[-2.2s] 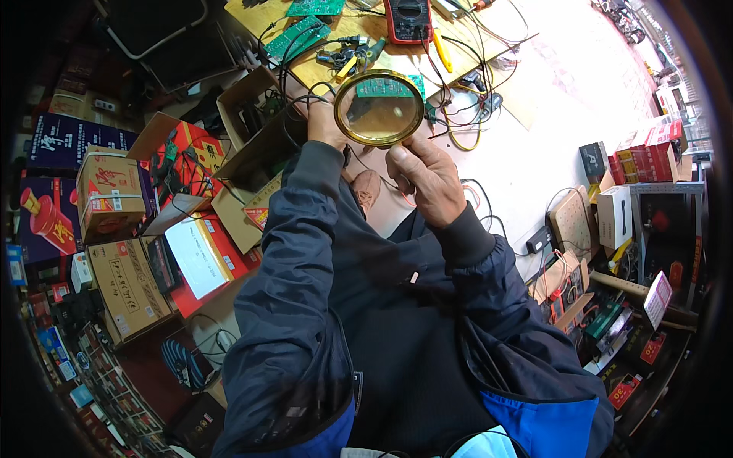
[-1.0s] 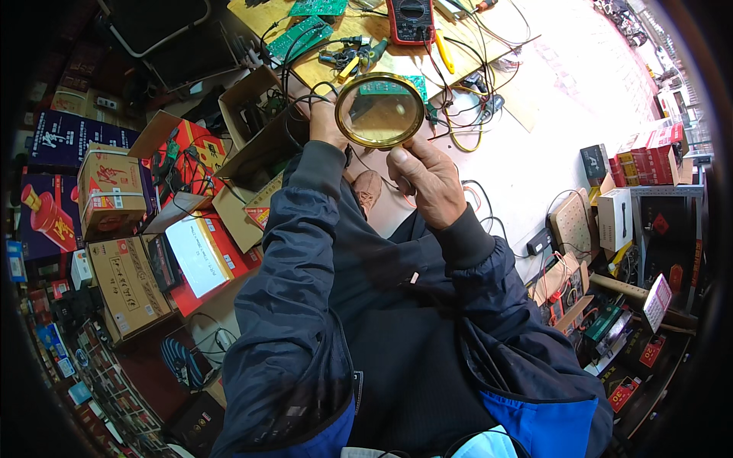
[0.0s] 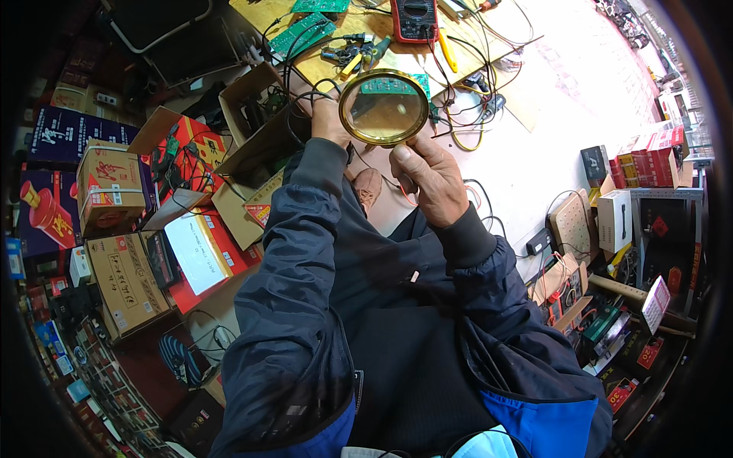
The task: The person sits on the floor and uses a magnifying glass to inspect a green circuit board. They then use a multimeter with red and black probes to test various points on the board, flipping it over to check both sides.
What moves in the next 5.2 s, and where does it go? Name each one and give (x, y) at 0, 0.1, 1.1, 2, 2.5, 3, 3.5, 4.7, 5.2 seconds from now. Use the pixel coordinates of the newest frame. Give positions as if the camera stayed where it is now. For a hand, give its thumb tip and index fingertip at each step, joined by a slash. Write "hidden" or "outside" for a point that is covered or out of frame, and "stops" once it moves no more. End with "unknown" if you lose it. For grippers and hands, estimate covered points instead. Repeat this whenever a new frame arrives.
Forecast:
gold-rimmed magnifying glass: (384, 108) (384, 108) (392, 106) (388, 100) (388, 98) (388, 96) (388, 98) (407, 132) (463, 143)
left hand: (367, 83)/(364, 86) (368, 83)/(364, 88) (368, 89)/(366, 84) (374, 85)/(369, 82) (371, 86)/(366, 82) (368, 91)/(364, 80) (369, 88)/(365, 80) (367, 98)/(368, 84) (367, 99)/(368, 84)
right hand: (401, 147)/(386, 147) (401, 147)/(385, 144) (405, 145)/(388, 136) (403, 143)/(385, 138) (402, 141)/(390, 142) (402, 139)/(385, 133) (402, 140)/(385, 135) (424, 169)/(410, 162) (462, 175)/(457, 171)

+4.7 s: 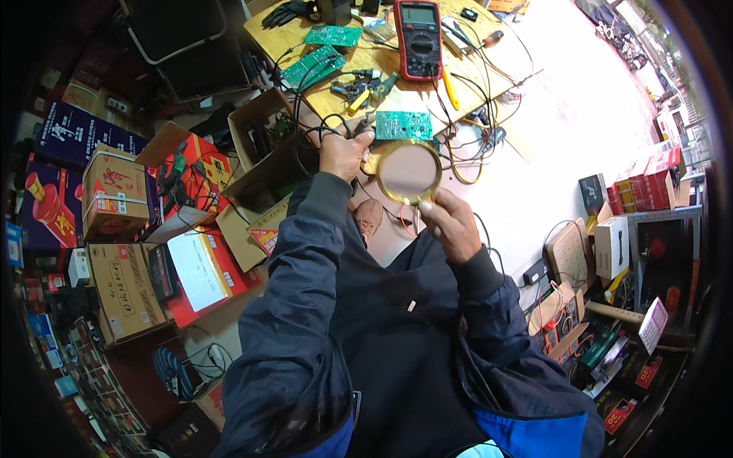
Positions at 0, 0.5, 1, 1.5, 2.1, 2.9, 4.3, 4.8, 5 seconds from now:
gold-rimmed magnifying glass: (409, 172) (461, 181) (523, 80) (504, 65) stops
black cable with plug: (332, 126) (332, 126) (332, 129) (330, 131) (303, 152) (377, 249) (435, 230) (520, 245) (508, 259)
left hand: (372, 132)/(373, 119) (372, 134)/(373, 119) (365, 136)/(366, 123) (364, 139)/(363, 127) (329, 144)/(334, 136) (356, 214)/(385, 220) (405, 231)/(409, 233) (391, 231)/(398, 229) (336, 211)/(352, 203)
right hand: (423, 204)/(410, 198) (459, 210)/(455, 206) (515, 106)/(514, 106) (507, 79)/(509, 85) (527, 160)/(525, 157) (422, 248)/(417, 246) (441, 237)/(433, 234) (523, 245)/(519, 249) (513, 262)/(511, 265)

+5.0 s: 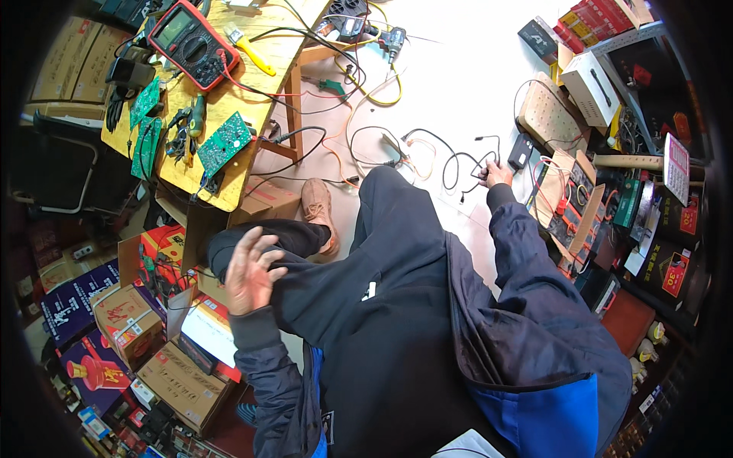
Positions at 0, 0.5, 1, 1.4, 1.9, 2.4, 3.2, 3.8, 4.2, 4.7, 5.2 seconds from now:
black cable with plug: (467, 169) (439, 178) (439, 178) (439, 178) (439, 178) (439, 178) (439, 178) hidden hidden hidden hidden
red multimeter probe with grey handle: outside outside outside outside outside outside (272, 244) (317, 295) (289, 290) (281, 256) (213, 224)
black multimeter probe with grey handle: outside outside outside outside outside outside (282, 226) (307, 273) (289, 221) (287, 201) (265, 181)
left hand: (237, 256)/(256, 229) (205, 264)/(220, 231) (215, 262)/(228, 232) (217, 262)/(230, 231) (219, 260)/(233, 226) (219, 246)/(239, 212) (270, 234)/(295, 212) (294, 257)/(331, 273) (262, 252)/(302, 289) (256, 232)/(292, 250) (212, 209)/(207, 196)
right hand: (486, 159)/(486, 162) (481, 180)/(491, 175) (343, 58)/(349, 55) (280, 24)/outside outside outside (343, 265)/(334, 256) (317, 250)/(279, 249) (282, 228)/(268, 208) (276, 210)/(275, 176) (252, 175)/(251, 154)

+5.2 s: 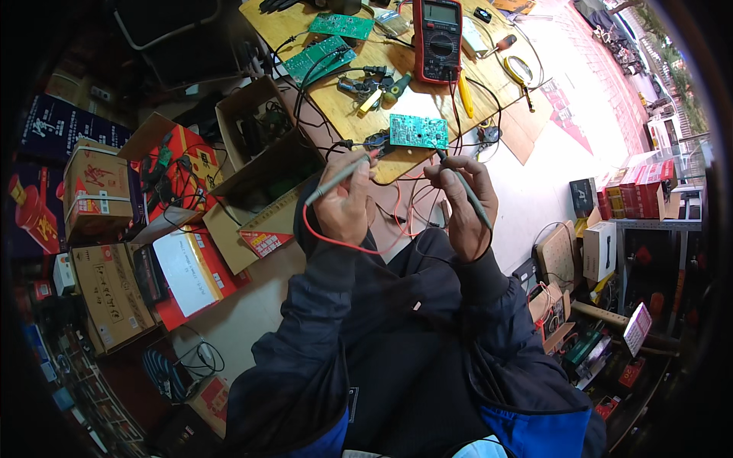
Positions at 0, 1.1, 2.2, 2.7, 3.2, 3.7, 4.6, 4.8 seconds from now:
red multimeter probe with grey handle: (340, 177) (354, 167) stops
black multimeter probe with grey handle: (466, 190) (459, 182) (454, 176) (449, 171) (442, 167) stops
left hand: (366, 167)/(364, 153) (377, 158)/(376, 145) stops
right hand: (447, 176)/(446, 160) (440, 168)/(439, 158) (436, 161)/(434, 153) (431, 158)/(430, 148) (422, 156)/(423, 147) (419, 154)/(418, 145) stops

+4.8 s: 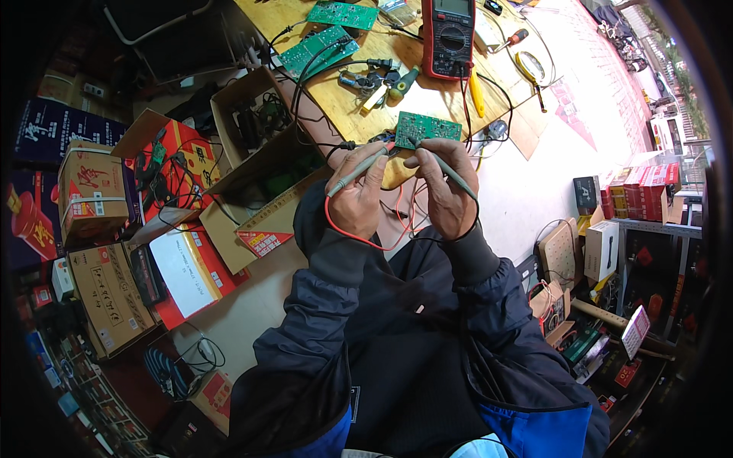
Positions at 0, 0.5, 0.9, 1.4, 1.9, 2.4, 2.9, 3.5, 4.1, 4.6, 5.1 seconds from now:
black multimeter probe with grey handle: (447, 169) (445, 169) (445, 172) (444, 173) (452, 192) (457, 206) (452, 175) (449, 174) (449, 172) (451, 174) (461, 182)
right hand: (424, 156)/(424, 148) (422, 154)/(423, 147) (420, 157)/(422, 149) (420, 158)/(422, 150) (430, 179)/(429, 168) (433, 194)/(434, 183) (429, 160)/(430, 153) (425, 157)/(427, 149) (425, 157)/(426, 151) (429, 158)/(428, 150) (439, 165)/(439, 157)

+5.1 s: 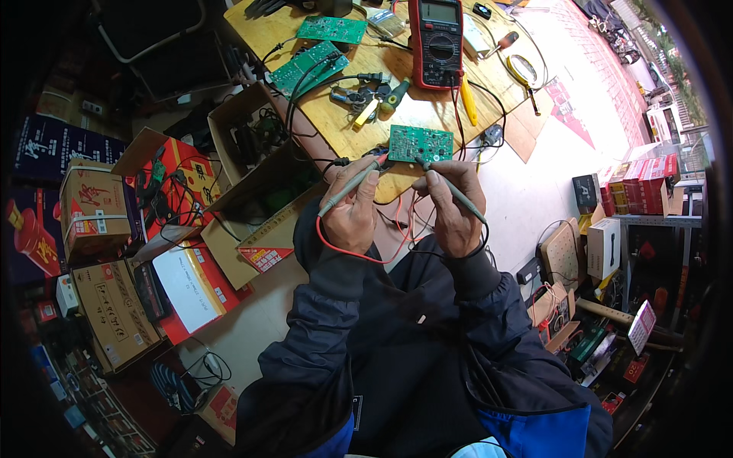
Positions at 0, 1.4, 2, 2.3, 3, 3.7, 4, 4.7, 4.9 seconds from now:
black multimeter probe with grey handle: (456, 192) (445, 183) stops
right hand: (432, 177)/(433, 169) (420, 167)/(420, 158) (418, 167)/(417, 160) (416, 167)/(417, 160) (414, 168)/(416, 161) (420, 166)/(419, 160) stops

